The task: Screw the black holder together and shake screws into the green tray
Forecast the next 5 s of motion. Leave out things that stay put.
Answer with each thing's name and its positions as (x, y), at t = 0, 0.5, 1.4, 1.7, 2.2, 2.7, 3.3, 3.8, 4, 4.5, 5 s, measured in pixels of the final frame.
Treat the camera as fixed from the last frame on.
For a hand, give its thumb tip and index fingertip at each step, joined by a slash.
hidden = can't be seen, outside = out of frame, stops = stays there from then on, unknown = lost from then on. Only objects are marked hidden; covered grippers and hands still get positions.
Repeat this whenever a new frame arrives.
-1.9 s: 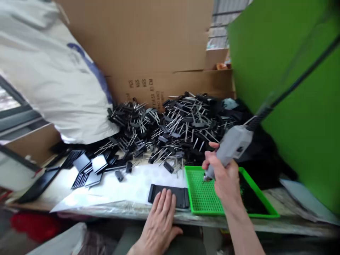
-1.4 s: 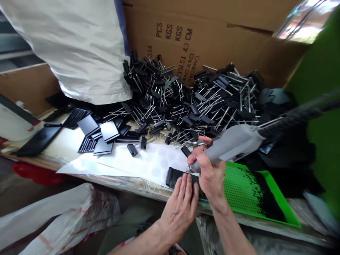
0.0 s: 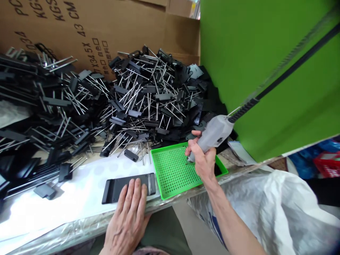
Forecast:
grey electric screwdriver: (211, 136) (205, 131) (213, 135) (216, 135) (212, 135) (214, 134) (218, 132) (147, 156) (145, 178) (149, 181) (153, 182)
left hand: (151, 209)/(146, 186) (151, 206)/(146, 185) (154, 211)/(148, 191) (150, 209)/(148, 191) (149, 209)/(148, 190) (149, 209)/(148, 191) (156, 210)/(148, 191) (138, 194)/(139, 194) (138, 205)/(141, 205) (145, 210)/(140, 205) (138, 211)/(140, 207)
right hand: (189, 140)/(191, 133) (179, 138)/(182, 129) (190, 139)/(194, 134) (192, 138)/(194, 138) (190, 139)/(194, 133) (190, 139)/(194, 134) (192, 136)/(195, 131) (128, 165)/(136, 153) (126, 183)/(135, 168) (127, 184)/(136, 169) (130, 186)/(139, 171)

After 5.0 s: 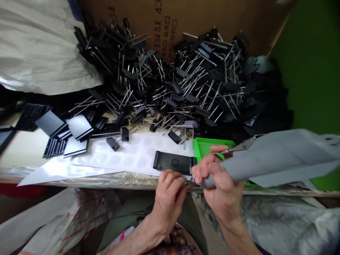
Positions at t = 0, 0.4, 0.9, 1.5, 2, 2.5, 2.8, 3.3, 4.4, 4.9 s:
grey electric screwdriver: (266, 159) (260, 145) (244, 151) (237, 146) (295, 128) stops
black plastic holder: (175, 163) (175, 163) (175, 163) (175, 163) (175, 172) (169, 177) (163, 162) (155, 169) (47, 149) hidden
left hand: (185, 185)/(188, 182) (187, 192)/(183, 171) (177, 188)/(183, 172) (188, 185)/(182, 167) (167, 171)/(169, 164) (164, 178)/(168, 175) (148, 170)/(140, 150) (146, 171)/(150, 172) (51, 158)/(27, 143) unknown
right hand: (209, 159)/(215, 149) (213, 144)/(217, 138) (197, 152)/(203, 145) (202, 149)/(207, 142) (197, 170)/(208, 153) (175, 179)/(171, 177) (162, 170)/(159, 166) (156, 171)/(151, 168) unknown

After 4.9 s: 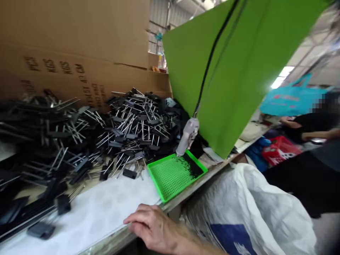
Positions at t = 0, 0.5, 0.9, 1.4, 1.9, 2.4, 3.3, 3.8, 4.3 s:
green screw tray: (177, 174) (176, 175) (184, 192) (150, 216) (155, 215) (136, 227) (153, 213) (158, 211) (153, 217)
right hand: (129, 226)/(119, 224) (201, 165)/(199, 163) (215, 182)/(210, 183) (199, 206)/(195, 200) (194, 208)/(191, 205) (183, 214)/(181, 212) (185, 208)/(184, 205) (190, 207)/(188, 202) (189, 208)/(186, 204)

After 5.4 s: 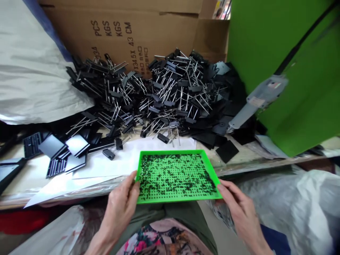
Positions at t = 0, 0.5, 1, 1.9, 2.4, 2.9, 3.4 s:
green screw tray: (176, 176) (168, 173) (167, 170) (180, 173) (169, 171) (169, 172) (176, 173)
left hand: (139, 183)/(138, 171) (132, 185)/(131, 172) (122, 184)/(122, 174) (139, 178)/(138, 168) (134, 180)/(135, 169) (131, 184)/(132, 172) (135, 184)/(134, 172)
right hand: (218, 186)/(214, 182) (217, 188)/(214, 181) (214, 184)/(208, 173) (220, 184)/(214, 177) (216, 186)/(212, 178) (211, 185)/(207, 180) (214, 186)/(210, 180)

